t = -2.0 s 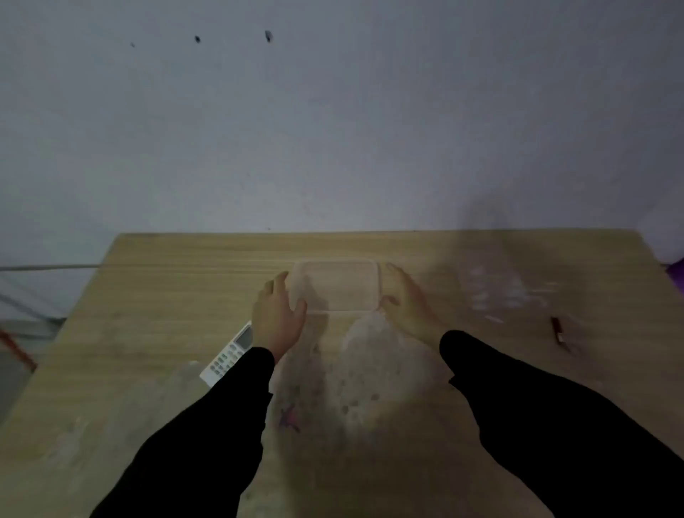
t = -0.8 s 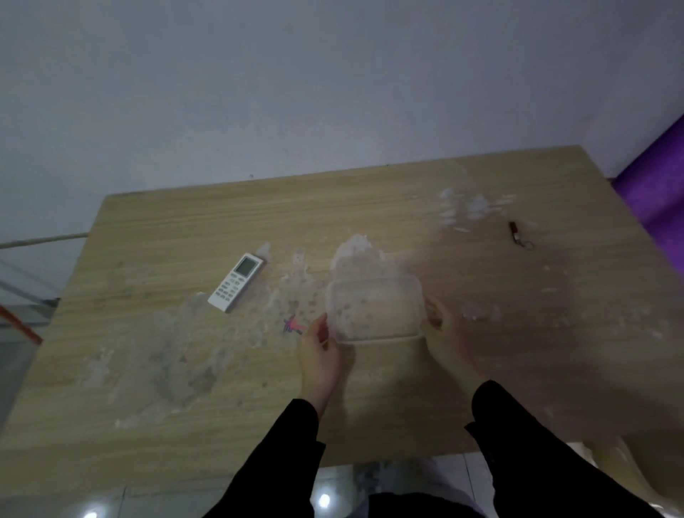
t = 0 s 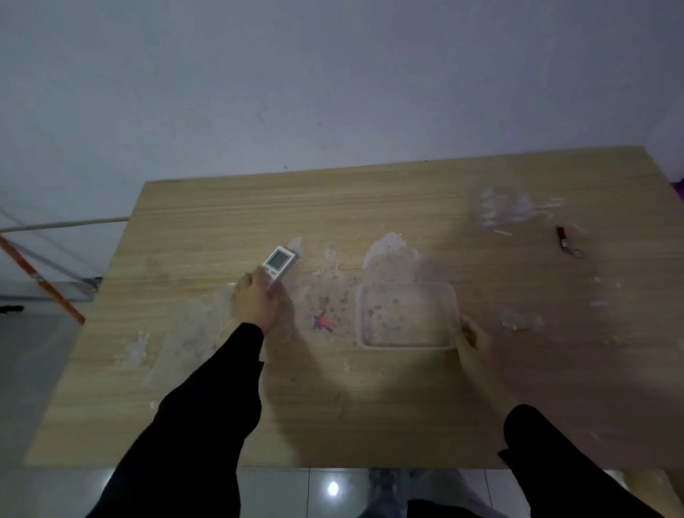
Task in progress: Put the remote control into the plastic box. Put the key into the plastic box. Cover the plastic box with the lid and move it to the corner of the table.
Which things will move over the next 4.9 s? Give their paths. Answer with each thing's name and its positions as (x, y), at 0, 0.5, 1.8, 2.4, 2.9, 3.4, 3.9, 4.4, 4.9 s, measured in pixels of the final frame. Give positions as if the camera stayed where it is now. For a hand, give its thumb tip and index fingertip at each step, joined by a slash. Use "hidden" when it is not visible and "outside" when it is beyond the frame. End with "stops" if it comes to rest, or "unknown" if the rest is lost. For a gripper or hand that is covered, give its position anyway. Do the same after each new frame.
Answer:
white remote control: (270, 272) (351, 277) (414, 327) stops
red key with key ring: (565, 241) (565, 241) (567, 239) (539, 241) (423, 290) (403, 307) (397, 312) stops
clear plastic lid: (502, 194) (502, 194) (502, 194) (502, 194) (502, 194) (502, 194) (502, 194) (501, 192) (475, 197)
left hand: (275, 293)/(262, 278) (343, 298)/(341, 276) (460, 300)/(443, 276) (466, 293)/(447, 271) (409, 297)/(417, 289) (384, 309)/(387, 309) (388, 295)/(389, 293) (378, 276)/(375, 253) (380, 274)/(373, 250)
right hand: (454, 326)/(451, 315) (458, 325)/(454, 315) (560, 273)/(565, 258) (545, 251)/(547, 250) (432, 295)/(422, 291) (432, 316)/(432, 318) (430, 295)/(426, 296) (481, 232)/(482, 217) (491, 229)/(485, 227)

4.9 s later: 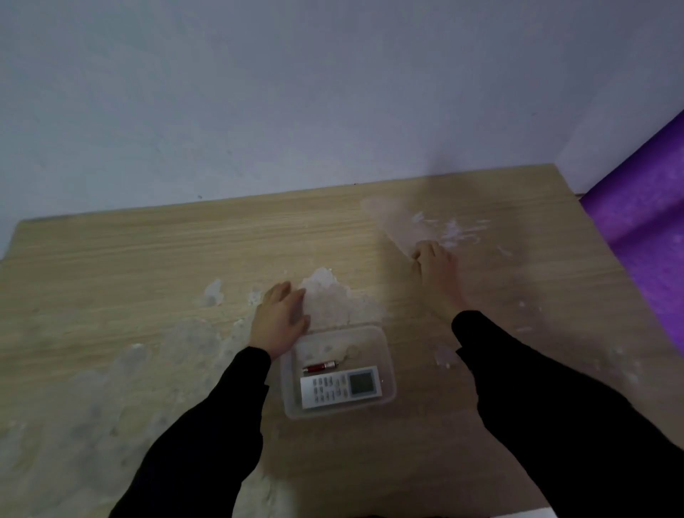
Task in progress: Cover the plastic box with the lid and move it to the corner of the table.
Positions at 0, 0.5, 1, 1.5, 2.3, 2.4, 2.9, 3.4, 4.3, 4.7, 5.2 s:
clear plastic box: (338, 372) (338, 372) (338, 372) (338, 372) (338, 372) (338, 372) (338, 372) (338, 372) (346, 371) (441, 303) (542, 196)
white remote control: (341, 387) (341, 387) (341, 387) (341, 387) (341, 387) (341, 387) (341, 387) (341, 387) (354, 388) (446, 316) (547, 201)
red key with key ring: (326, 365) (326, 365) (326, 365) (326, 365) (326, 365) (326, 365) hidden hidden (335, 366) (419, 302) (478, 229)
clear plastic lid: (404, 226) (338, 274) (339, 339) (336, 363) (343, 361) (338, 362) (332, 360) (330, 360) (342, 360) (426, 301) (518, 204)
left hand: (309, 319)/(302, 291) (303, 286)/(294, 262) (280, 350)/(279, 337) (284, 387)/(280, 373) (331, 369)/(313, 331) (326, 371)/(309, 333) (336, 370)/(311, 334) (334, 362)/(316, 322) (303, 348)/(299, 344) (392, 279)/(396, 293) (493, 208)/(492, 210)
right hand: (419, 263)/(415, 259) (397, 274)/(396, 281) (392, 307)/(389, 311) (382, 337)/(377, 331) (386, 343)/(380, 321) (383, 344)/(374, 319) (336, 365)/(347, 321) (336, 365)/(344, 319) (385, 341)/(376, 322) (479, 299)/(473, 294) (572, 196)/(563, 205)

